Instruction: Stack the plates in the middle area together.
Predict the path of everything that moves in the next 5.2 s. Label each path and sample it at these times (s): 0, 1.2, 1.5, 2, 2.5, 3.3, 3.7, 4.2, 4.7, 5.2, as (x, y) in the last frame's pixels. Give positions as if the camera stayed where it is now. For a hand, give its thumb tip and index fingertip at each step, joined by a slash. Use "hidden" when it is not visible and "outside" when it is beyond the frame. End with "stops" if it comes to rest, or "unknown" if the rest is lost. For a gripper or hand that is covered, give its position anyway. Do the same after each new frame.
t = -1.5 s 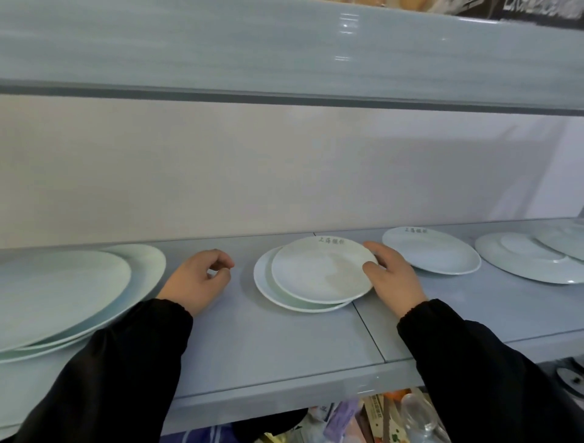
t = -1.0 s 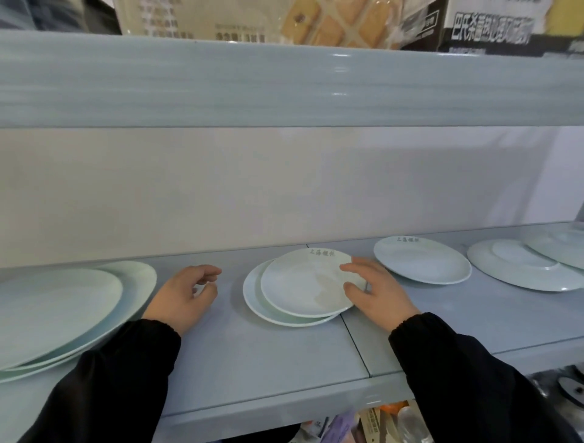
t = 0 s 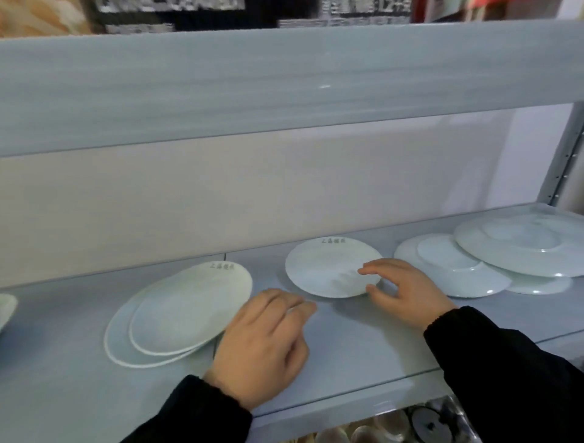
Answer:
small white plate: (333, 267) (172, 261) (142, 310) (152, 307) (154, 307) (162, 303) (154, 302) stops
small white plate: (520, 243) (520, 243) (520, 243) (520, 243) (520, 243) (520, 243) (520, 243) (520, 243) (520, 243) (507, 242)
left hand: (295, 328)/(311, 303) (178, 305)/(193, 276) (156, 351)/(169, 332) (172, 357)/(177, 339) (174, 368)/(177, 343) (172, 361)/(177, 340) (197, 359)/(182, 319) (358, 313)/(343, 281) (432, 293)/(415, 264) (426, 295)/(410, 269)
right hand: (366, 287)/(358, 274) (375, 288)/(371, 247) (305, 329)/(289, 282) (291, 340)/(274, 297) (302, 325)/(293, 291) (308, 311)/(306, 290) (311, 310)/(306, 281) (410, 296)/(396, 271) (508, 287)/(497, 247) (574, 269)/(529, 231)

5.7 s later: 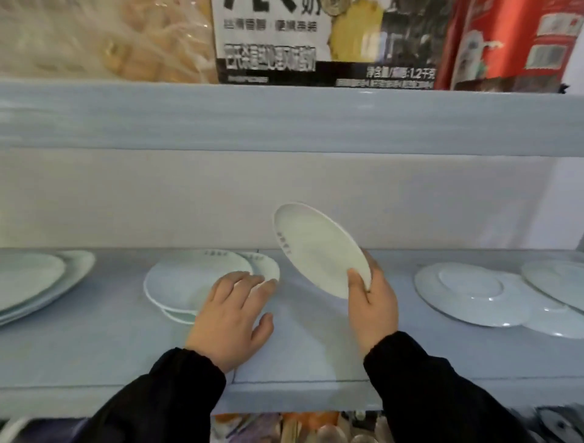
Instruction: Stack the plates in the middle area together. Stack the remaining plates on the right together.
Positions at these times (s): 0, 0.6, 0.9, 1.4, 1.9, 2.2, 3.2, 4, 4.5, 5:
small white plate: (321, 250) (209, 262) (214, 278) (223, 278) (235, 272) stops
small white plate: (471, 292) (471, 292) (471, 292) (471, 292) (471, 292) (471, 292) (462, 290) (382, 261) (376, 287) (386, 293)
left hand: (265, 312)/(268, 285) (138, 297)/(136, 272) (141, 299)/(140, 271) (139, 301)/(137, 272) (219, 307)/(221, 271) (312, 312)/(311, 280) (526, 328)/(492, 276) (386, 262)/(382, 252) (367, 293)/(357, 264) (381, 291)/(371, 268)
right hand: (353, 269)/(352, 247) (269, 273)/(279, 235) (268, 282)/(267, 254) (261, 276)/(264, 256) (296, 290)/(307, 255) (357, 300)/(362, 262) (539, 295)/(520, 267) (561, 279)/(547, 259) (539, 287)/(535, 267) (529, 293)/(522, 277)

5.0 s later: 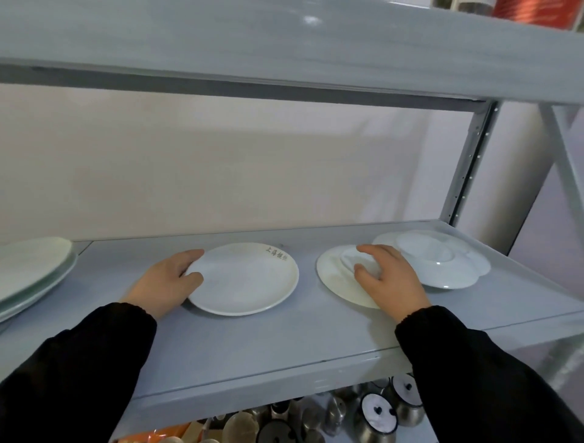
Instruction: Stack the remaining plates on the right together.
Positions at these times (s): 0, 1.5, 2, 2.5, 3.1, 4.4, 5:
small white plate: (241, 279) (242, 278) (241, 278) (234, 274) (216, 281) stops
small white plate: (429, 258) (461, 266) (468, 244) (315, 231) (265, 261) stops
small white plate: (356, 274) (356, 274) (356, 274) (356, 274) (356, 274) (356, 274) (371, 272)
left hand: (198, 279)/(204, 253) (201, 276)/(204, 254) (189, 274)/(200, 259) (181, 271)/(192, 249) (184, 271)/(193, 245) (276, 273)/(290, 248) (392, 307)/(377, 265)
right hand: (358, 265)/(358, 249) (419, 277)/(435, 244) (462, 244)/(447, 217) (353, 232)/(341, 208) (297, 260)/(298, 229) (393, 272)/(386, 247) (417, 271)/(410, 252)

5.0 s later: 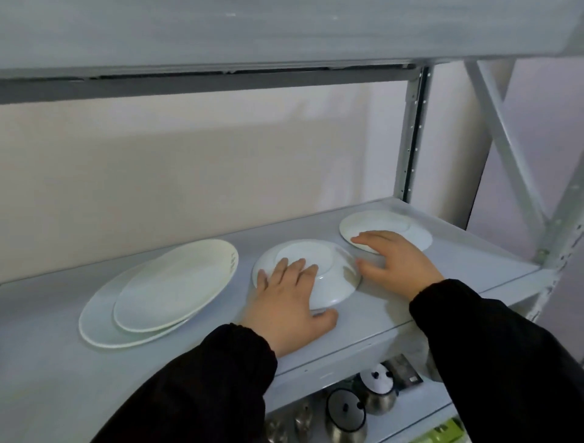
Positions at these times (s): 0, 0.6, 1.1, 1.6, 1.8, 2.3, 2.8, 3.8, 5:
small white plate: (306, 272) (314, 302) (317, 302) (310, 337) (308, 341) (181, 266) (126, 287) (167, 284) (146, 290)
left hand: (329, 308)/(315, 262) (344, 360)/(326, 297) (340, 364)/(315, 314) (304, 394)/(299, 360) (290, 405)/(293, 367) (114, 264)/(111, 240) (59, 308)/(62, 276) (91, 311)/(88, 277) (310, 308)/(313, 273)
right hand: (356, 262)/(353, 241) (361, 253)/(357, 238) (362, 253)/(359, 240) (360, 258)/(358, 243) (358, 262)/(354, 245) (287, 280)/(283, 259) (250, 291)/(248, 268) (259, 293)/(265, 275) (374, 252)/(372, 237)

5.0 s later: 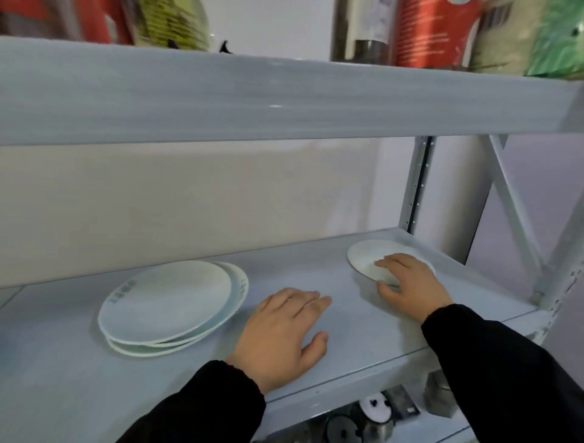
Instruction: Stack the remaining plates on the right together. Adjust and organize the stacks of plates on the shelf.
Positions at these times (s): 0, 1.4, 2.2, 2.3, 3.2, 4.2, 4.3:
small white plate: (388, 260) (365, 336) (359, 288) (348, 270) (211, 286) (201, 289) (201, 289)
left hand: (322, 333)/(326, 299) (328, 295)/(322, 274) (317, 314)/(313, 267) (302, 318)/(297, 264) (60, 331)/(70, 285) outside outside
right hand: (381, 282)/(379, 268) (411, 393)/(391, 314) (386, 301)/(389, 295) (378, 282)/(378, 286) (233, 287)/(251, 253) (166, 314)/(162, 281) (129, 327)/(129, 280)

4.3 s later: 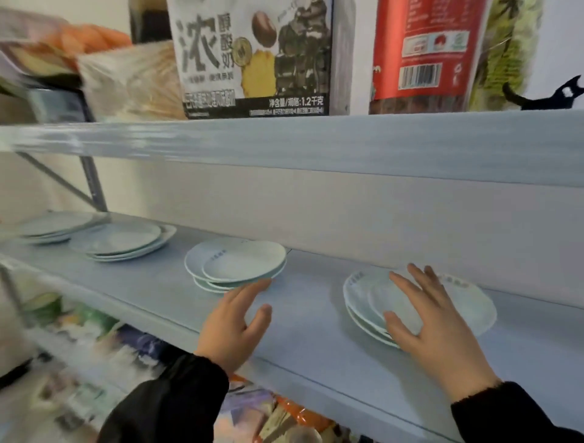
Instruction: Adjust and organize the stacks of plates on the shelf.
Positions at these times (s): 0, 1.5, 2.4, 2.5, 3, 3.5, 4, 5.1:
small white plate: (219, 290) (219, 290) (219, 283) (220, 284) (221, 284) (221, 285) (207, 296) (195, 305)
small white plate: (251, 278) (251, 278) (232, 281) (234, 282) (236, 282) (236, 282) (224, 293) (214, 302)
small white plate: (201, 259) (201, 259) (213, 266) (213, 267) (213, 268) (214, 269) (198, 280) (182, 288)
small white plate: (244, 260) (244, 260) (239, 265) (241, 266) (242, 267) (242, 268) (231, 278) (221, 286)
left hand: (267, 306)/(269, 281) (177, 237)/(190, 224) (208, 251)/(217, 243) (209, 254)/(219, 240) (206, 254)/(219, 243) (203, 256)/(222, 243) (189, 264)/(210, 251) (177, 273)/(205, 259)
right hand: (391, 313)/(389, 275) (254, 256)/(279, 230) (254, 273)/(264, 259) (256, 271)/(273, 254) (263, 270)/(281, 255) (265, 274)/(272, 255) (251, 286)/(264, 269) (236, 296)/(254, 275)

